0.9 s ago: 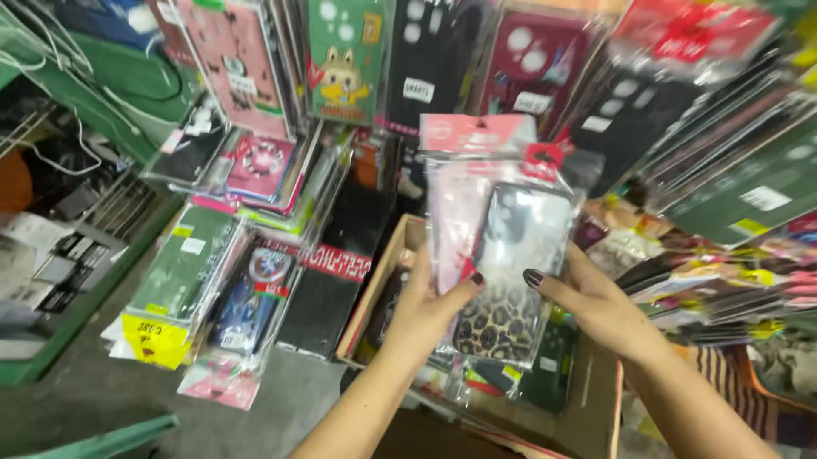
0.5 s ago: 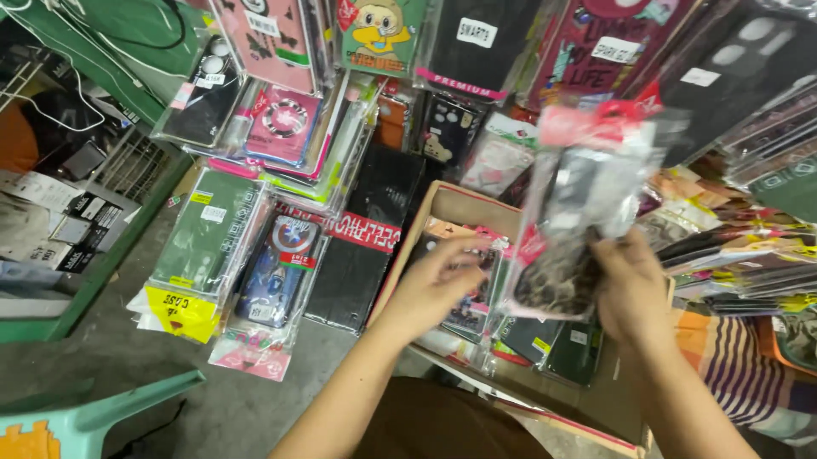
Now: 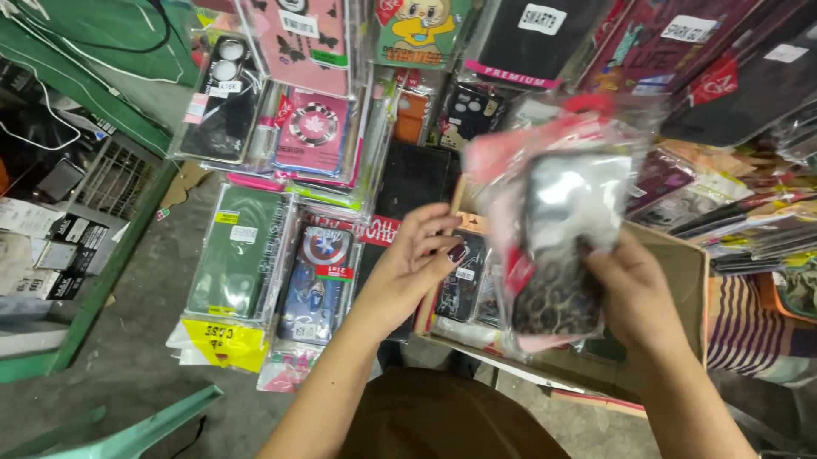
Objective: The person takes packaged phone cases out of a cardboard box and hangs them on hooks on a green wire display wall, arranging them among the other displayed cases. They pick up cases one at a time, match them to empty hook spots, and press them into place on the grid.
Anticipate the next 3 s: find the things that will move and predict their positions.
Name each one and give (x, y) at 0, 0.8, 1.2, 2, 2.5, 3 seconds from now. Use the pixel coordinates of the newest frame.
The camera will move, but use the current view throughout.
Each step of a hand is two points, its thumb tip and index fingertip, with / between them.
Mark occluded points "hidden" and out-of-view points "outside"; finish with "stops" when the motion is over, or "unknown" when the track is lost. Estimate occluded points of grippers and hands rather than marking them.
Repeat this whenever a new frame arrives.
leopard-print and pink phone case bunch: (562, 240) (365, 304) (361, 299) (308, 258) (295, 269) (295, 269)
pink phone case with ring emblem: (310, 131) (310, 131) (310, 131) (310, 131) (322, 117) (368, 148)
left hand: (452, 255)/(448, 216) (332, 357)/(323, 334) (314, 403)/(298, 398) (334, 281)/(310, 230) (329, 189)/(303, 136) (306, 183)/(293, 151)
right hand: (593, 251)/(583, 228) (446, 276)/(450, 256) (387, 279)/(392, 263) (407, 169)/(411, 159) (348, 110)/(367, 121) (381, 151)/(383, 148)

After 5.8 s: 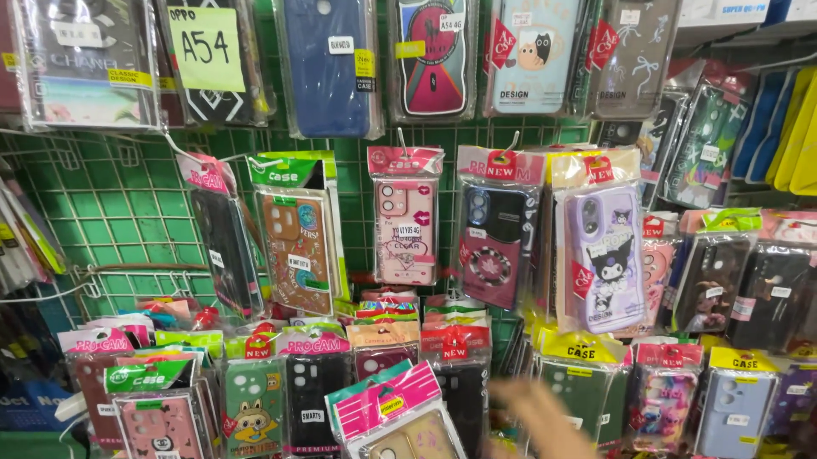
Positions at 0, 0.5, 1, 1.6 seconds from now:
gold Eiffel Tower phone case: hidden (522, 330) (499, 248) (486, 243)
right hand: (497, 428)/(493, 382) (544, 370)/(587, 299) (513, 267)/(530, 205) (465, 437)/(469, 358)

